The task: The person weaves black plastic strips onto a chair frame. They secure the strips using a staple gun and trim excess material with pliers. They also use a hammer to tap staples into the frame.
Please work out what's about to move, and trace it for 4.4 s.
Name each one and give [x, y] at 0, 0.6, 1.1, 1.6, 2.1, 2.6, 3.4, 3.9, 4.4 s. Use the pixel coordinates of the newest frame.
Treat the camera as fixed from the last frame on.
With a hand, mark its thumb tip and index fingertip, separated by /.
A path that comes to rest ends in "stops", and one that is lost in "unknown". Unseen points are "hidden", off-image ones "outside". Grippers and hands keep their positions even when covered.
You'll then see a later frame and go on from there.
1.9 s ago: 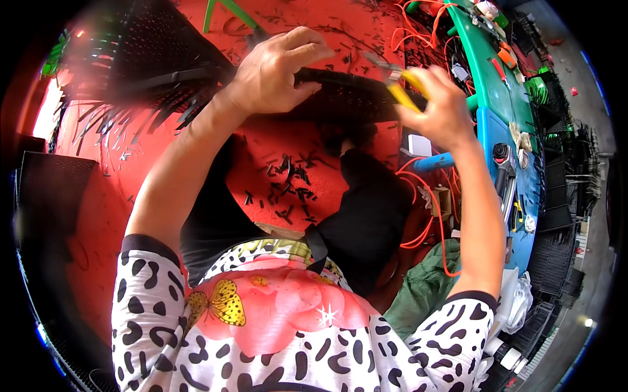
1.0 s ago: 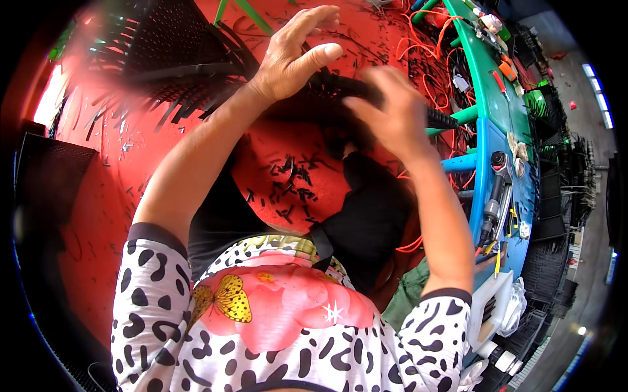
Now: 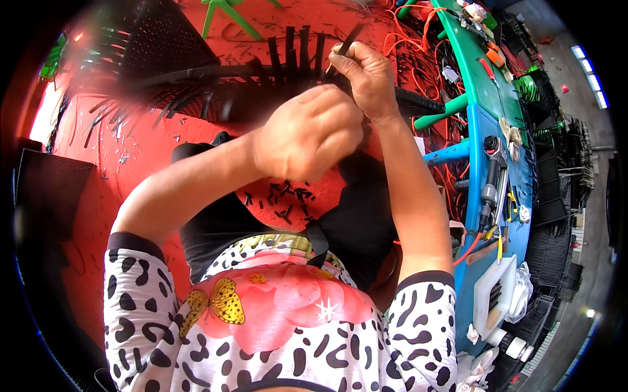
black woven chair frame: [235, 76] [219, 79] [211, 90] [216, 89] [223, 91] [218, 82] [224, 81] [227, 79] [222, 77]
left hand: [336, 135]/[353, 127] [316, 87]/[311, 71] [325, 100]/[311, 79] [327, 101]/[315, 88] [308, 96]/[322, 82] [313, 86]/[330, 72] [312, 83]/[333, 70] [312, 81]/[333, 68] [313, 75]/[330, 63]
right hand: [331, 53]/[330, 54] [345, 64]/[336, 79] [354, 73]/[347, 94] [327, 26]/[340, 46] [308, 54]/[318, 62] [330, 61]/[312, 46] [326, 70]/[313, 65] [345, 66]/[342, 44] [332, 89]/[336, 86]

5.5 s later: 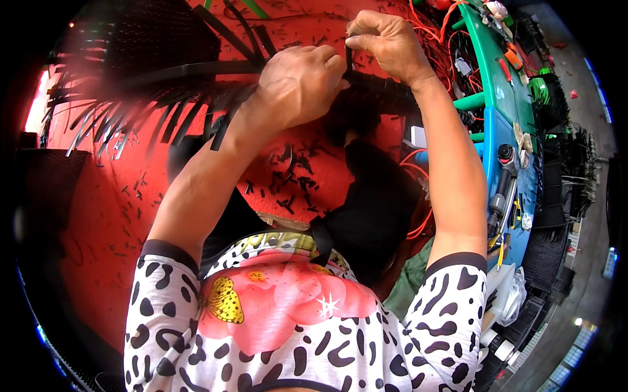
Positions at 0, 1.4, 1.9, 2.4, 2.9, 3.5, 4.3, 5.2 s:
black woven chair frame: [231, 70] [248, 90] [238, 95] [227, 107] [224, 110] [230, 115] [231, 120] [252, 88]
gray pneumatic staple gun: [505, 182] [503, 173] [508, 176] [414, 174] [410, 171] [411, 178] [413, 177] [504, 165]
left hand: [340, 83]/[335, 68] [335, 90]/[341, 74] [342, 92]/[347, 79] [345, 103]/[354, 91] [348, 104]/[352, 97] [351, 111]/[352, 105] [352, 107]/[361, 96] [280, 111]/[296, 92]
right hand: [346, 38]/[349, 35] [494, 173]/[501, 179] [494, 185]/[495, 180] [395, 220]/[398, 207] [392, 216]/[394, 212] [390, 222]/[392, 215] [390, 211]/[392, 209] [490, 160]/[506, 159]

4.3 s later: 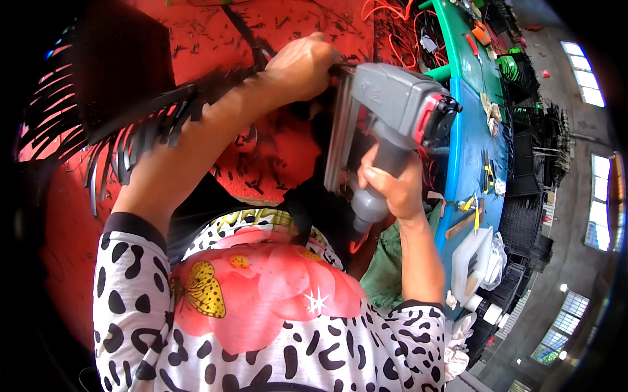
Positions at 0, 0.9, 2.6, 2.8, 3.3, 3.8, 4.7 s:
black woven chair frame: [196, 90] [220, 50] [157, 35] [157, 35] [154, 42] [153, 43] [165, 41]
yellow-handled cutting pliers: [473, 207] [473, 207] [390, 49] [346, 28] [337, 28] [322, 21] [440, 93]
gray pneumatic staple gun: [387, 129] [476, 130] stops
left hand: [320, 69]/[329, 59] [247, 73]/[263, 54] [276, 26]/outside [281, 25]/outside [277, 28]/outside [278, 30]/outside [276, 35]/outside
right hand: [366, 166]/[367, 165] [460, 125]/[477, 125] [384, 69]/[395, 35] [350, 48]/[357, 18] [350, 46]/[355, 20] [342, 40]/[348, 16] [420, 96]/[443, 79]

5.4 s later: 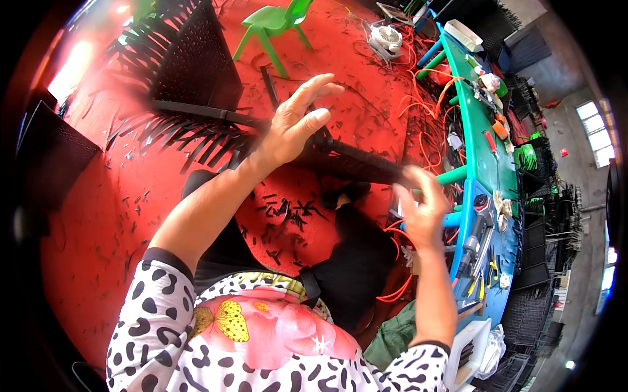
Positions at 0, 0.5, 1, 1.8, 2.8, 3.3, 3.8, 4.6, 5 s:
black woven chair frame: [240, 122] [237, 134] [245, 119] [244, 121] [251, 135] [258, 117] [255, 105] [262, 107] [261, 108]
left hand: [326, 111]/[332, 74] [344, 202]/[356, 181] [346, 151]/[346, 135] [340, 160]/[337, 139] [337, 166]/[340, 150] [346, 138]/[353, 133] [344, 138]/[343, 117] [351, 139]/[343, 126] [349, 140]/[343, 126]
right hand: [397, 183]/[409, 167] [347, 154]/[349, 150] [363, 133]/[363, 135] [379, 150]/[376, 169] [338, 118]/[354, 129] [348, 109]/[354, 117] [387, 126]/[381, 144] [360, 81]/[371, 98] [340, 101]/[354, 107]

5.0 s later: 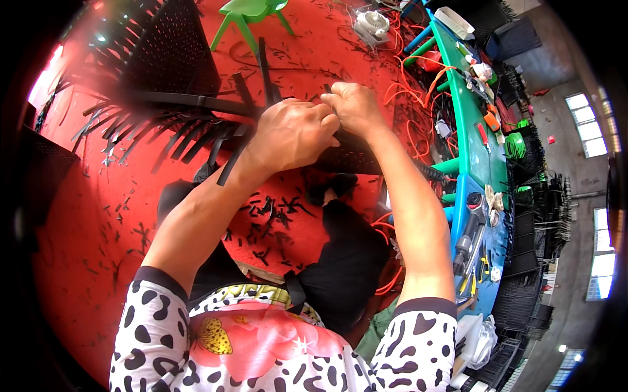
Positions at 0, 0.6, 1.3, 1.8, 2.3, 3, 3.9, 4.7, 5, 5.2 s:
left hand: [331, 140]/[325, 124] [332, 138]/[327, 128] [331, 130]/[336, 115] [327, 119]/[336, 109] [327, 125]/[329, 115] [326, 131]/[327, 124] [319, 146]/[318, 134] [319, 146]/[325, 140] [321, 135]/[325, 126] [323, 131]/[330, 122]
right hand: [321, 93]/[337, 100] [343, 89]/[340, 68] [339, 107]/[329, 100] [331, 108]/[322, 98] [340, 105]/[334, 93] [333, 144]/[340, 143] [335, 125]/[340, 120] [323, 124]/[322, 131] [362, 100]/[363, 91] [387, 129]/[394, 120]

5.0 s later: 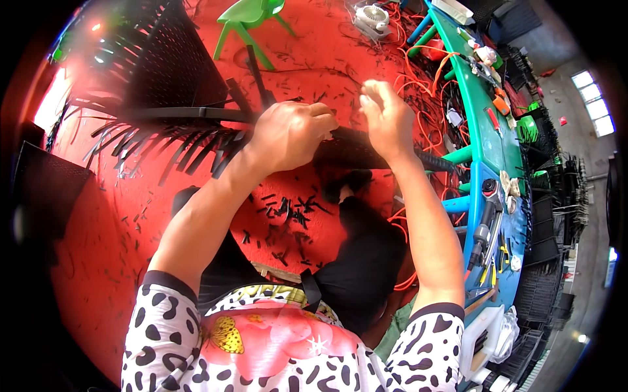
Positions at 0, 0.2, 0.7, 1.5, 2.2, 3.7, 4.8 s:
black woven chair frame: [231, 116] [223, 111] [213, 110] [205, 103] [206, 115] [255, 134] [204, 143]
gray pneumatic staple gun: [489, 219] [489, 219] [489, 219] [489, 219] [489, 219] [489, 219] [489, 206]
left hand: [322, 132]/[326, 122] [324, 127]/[331, 117] [336, 125]/[335, 119] [345, 113]/[344, 108] [339, 136]/[335, 130] [332, 129]/[338, 118] [348, 156]/[351, 140]
right hand: [361, 93]/[361, 84] [389, 120]/[396, 109] [401, 122]/[398, 117] [414, 118]/[410, 113] [383, 153]/[392, 131] [469, 215]/[476, 207] [481, 213]/[497, 204]

